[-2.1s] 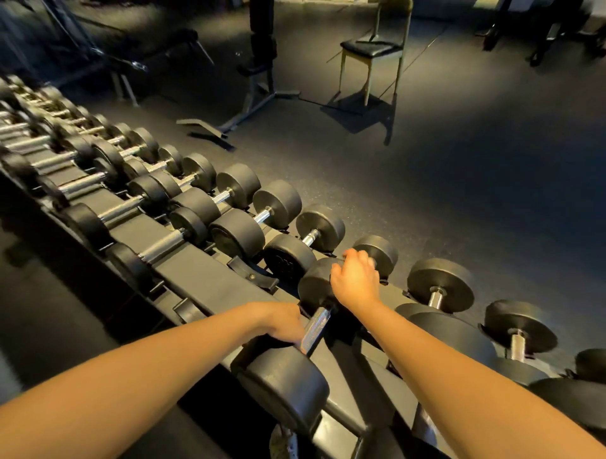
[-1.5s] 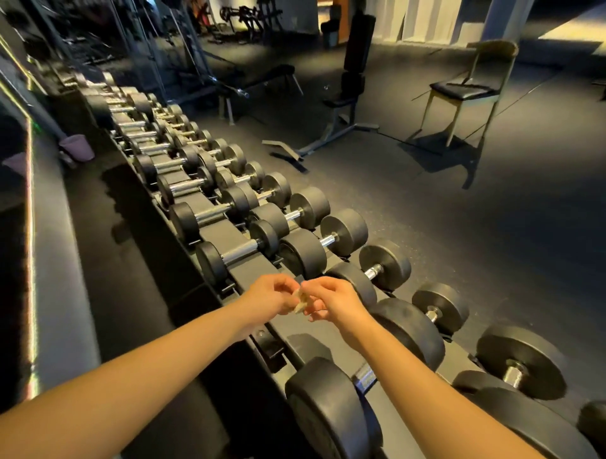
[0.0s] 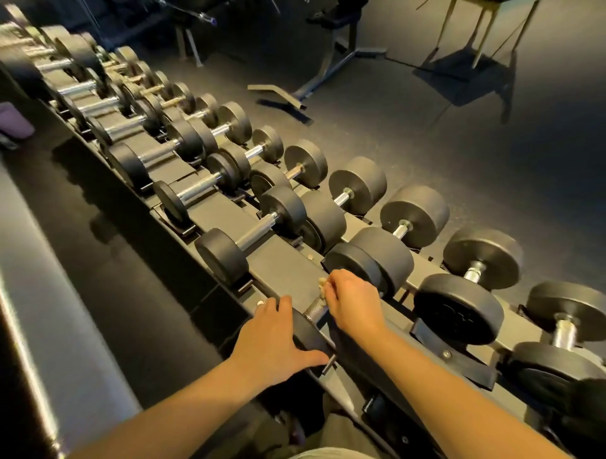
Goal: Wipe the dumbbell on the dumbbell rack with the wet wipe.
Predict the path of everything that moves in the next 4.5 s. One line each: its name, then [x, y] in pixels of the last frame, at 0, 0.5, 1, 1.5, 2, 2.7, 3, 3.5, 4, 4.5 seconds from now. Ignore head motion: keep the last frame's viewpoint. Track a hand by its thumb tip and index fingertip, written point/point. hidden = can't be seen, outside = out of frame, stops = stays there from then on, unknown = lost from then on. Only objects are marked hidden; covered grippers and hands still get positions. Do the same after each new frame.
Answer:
crumpled yellowish wet wipe: [324, 284] [330, 297] [320, 290] [319, 293] [312, 307] [331, 293] [340, 287] [337, 282] [317, 309] [340, 283]
left hand: [332, 348]/[294, 287] [328, 344]/[288, 283] [314, 330]/[284, 288] [321, 337]/[295, 290] [327, 350]/[298, 302] [318, 339]/[290, 298] [333, 340]/[288, 278] [319, 327]/[291, 275] [323, 327]/[296, 278] [331, 338]/[305, 291]
right hand: [321, 283]/[324, 284] [331, 294]/[329, 294] [322, 291]/[320, 291] [319, 283]/[323, 285] [316, 301]/[319, 299] [311, 320]/[304, 321] [342, 292]/[338, 285] [347, 282]/[344, 276] [315, 321]/[310, 324] [344, 286]/[342, 287]

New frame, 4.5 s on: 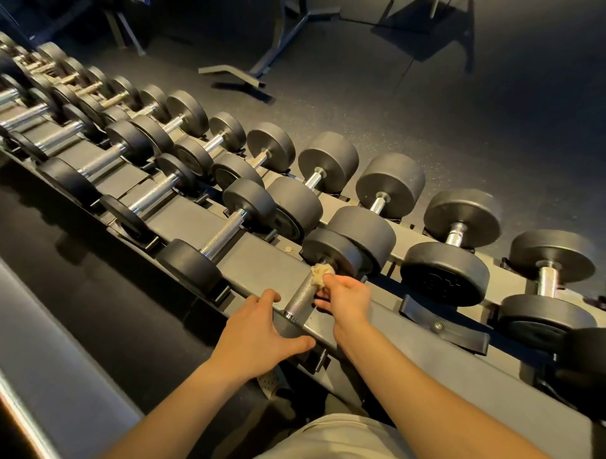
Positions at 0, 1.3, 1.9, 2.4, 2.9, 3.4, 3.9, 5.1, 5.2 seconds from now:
crumpled yellowish wet wipe: [321, 274] [323, 262] [334, 270] [328, 273] [322, 264] [321, 263] [329, 268] [321, 271] [316, 276]
left hand: [317, 338]/[285, 292] [309, 255]/[298, 253] [333, 265]/[324, 272] [334, 278]/[331, 282] [332, 260]/[330, 270] [310, 258]/[310, 274] [319, 251]/[313, 255] [326, 259]/[318, 262] [319, 265]/[312, 266]
right hand: [326, 277]/[324, 278] [344, 272]/[347, 271] [323, 224]/[321, 222] [326, 224]/[326, 245] [325, 223]/[325, 241] stops

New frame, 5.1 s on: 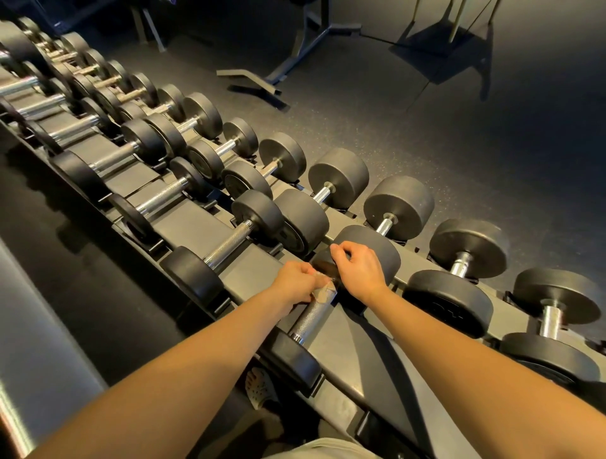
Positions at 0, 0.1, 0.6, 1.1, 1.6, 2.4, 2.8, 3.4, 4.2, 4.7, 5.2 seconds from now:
crumpled yellowish wet wipe: [324, 292] [319, 296] [329, 289] [323, 309] [318, 329] [333, 308] [326, 321] [264, 304] [227, 267] [208, 249] [222, 247]
left hand: [330, 280]/[322, 282] [323, 286]/[316, 286] [338, 280]/[323, 281] [327, 308]/[326, 302] [318, 326]/[311, 316] [301, 349]/[287, 314] [300, 347]/[284, 313] [238, 306]/[239, 288] [201, 275]/[183, 242] stops
right hand: [334, 243]/[332, 261] [334, 244]/[333, 261] [333, 243]/[336, 263] [331, 240]/[331, 259] [332, 240]/[333, 254] [327, 310]/[324, 304] [328, 317]/[324, 319] [258, 297]/[264, 293] [209, 253]/[209, 255] [207, 241]/[216, 240] [225, 249]/[226, 247]

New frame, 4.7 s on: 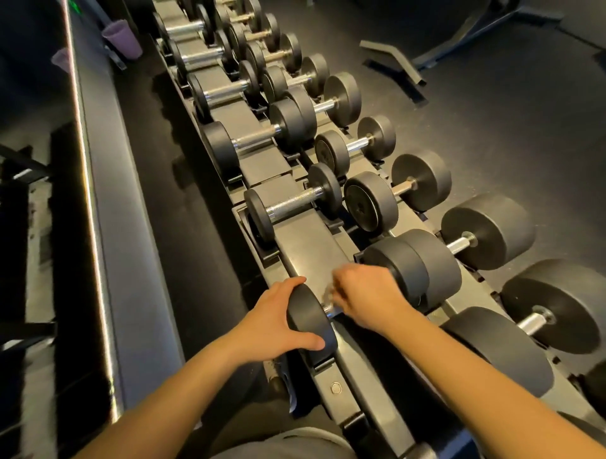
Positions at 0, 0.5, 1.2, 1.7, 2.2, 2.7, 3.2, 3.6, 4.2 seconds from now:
crumpled yellowish wet wipe: [330, 294] [346, 300] [345, 293] [343, 294] [341, 295] [367, 297] [376, 294] [360, 305] [372, 296]
left hand: [325, 342]/[306, 276] [326, 342]/[306, 276] [326, 340]/[305, 275] [326, 339]/[304, 276] [326, 340]/[304, 276] [347, 323]/[327, 276] [347, 299]/[342, 297] [371, 291]/[368, 285] [366, 277]/[375, 281]
right hand: [332, 286]/[341, 286] [350, 304]/[352, 302] [347, 296]/[340, 293] [328, 292]/[332, 289] [345, 305]/[345, 309] [366, 297]/[363, 293] [380, 293]/[374, 291] [363, 300]/[353, 308] [373, 299]/[372, 297]

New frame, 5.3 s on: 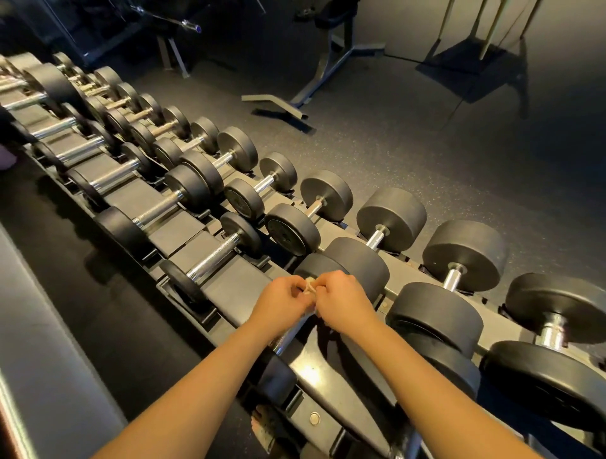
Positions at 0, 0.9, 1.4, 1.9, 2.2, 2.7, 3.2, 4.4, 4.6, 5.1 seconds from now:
crumpled yellowish wet wipe: [310, 286] [306, 291] [316, 287] [309, 289] [308, 292] [306, 297] [296, 303] [309, 297] [311, 296] [314, 308]
left hand: [312, 294]/[312, 297] [295, 286]/[296, 289] [312, 292]/[311, 298] [305, 289]/[311, 298] [318, 297]/[318, 299] [313, 290]/[314, 299] [289, 305]/[278, 319] [311, 287]/[304, 305] [307, 290]/[305, 299] [310, 301]/[303, 301]
right hand: [319, 288]/[313, 299] [319, 250]/[312, 260] [319, 250]/[313, 254] [320, 250]/[314, 257] [320, 250]/[314, 256] [320, 250]/[315, 259] [319, 250]/[317, 262] [321, 249]/[320, 265] stops

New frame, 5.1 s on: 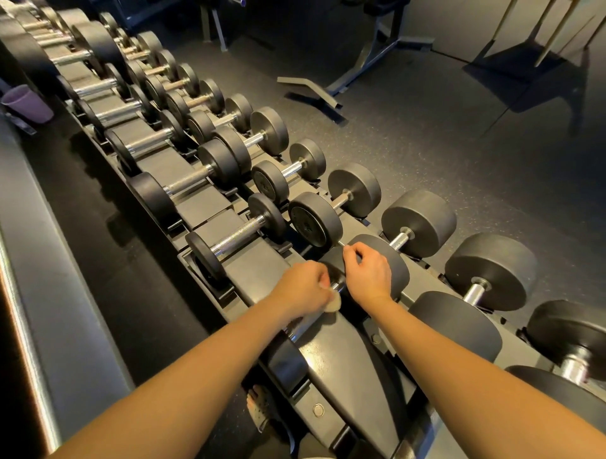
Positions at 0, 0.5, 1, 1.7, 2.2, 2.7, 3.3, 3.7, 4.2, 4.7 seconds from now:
crumpled yellowish wet wipe: [332, 302] [325, 307] [318, 313] [306, 310] [296, 307] [250, 256] [235, 250] [215, 243] [240, 236] [247, 245]
left hand: [330, 295]/[322, 293] [302, 332]/[301, 304] [317, 305]/[311, 302] [303, 299]/[301, 304] [279, 303]/[282, 309] [248, 252]/[248, 249] [206, 242]/[201, 250] [213, 252]/[208, 251] [220, 260]/[211, 248] [193, 229]/[203, 228]
right hand: [348, 244]/[346, 262] [348, 245]/[346, 263] [348, 245]/[345, 262] [348, 245]/[345, 262] [335, 252]/[331, 244] [245, 249]/[241, 257] [247, 251]/[237, 245] [216, 242]/[211, 241] [241, 236]/[241, 232] [255, 250]/[250, 249]

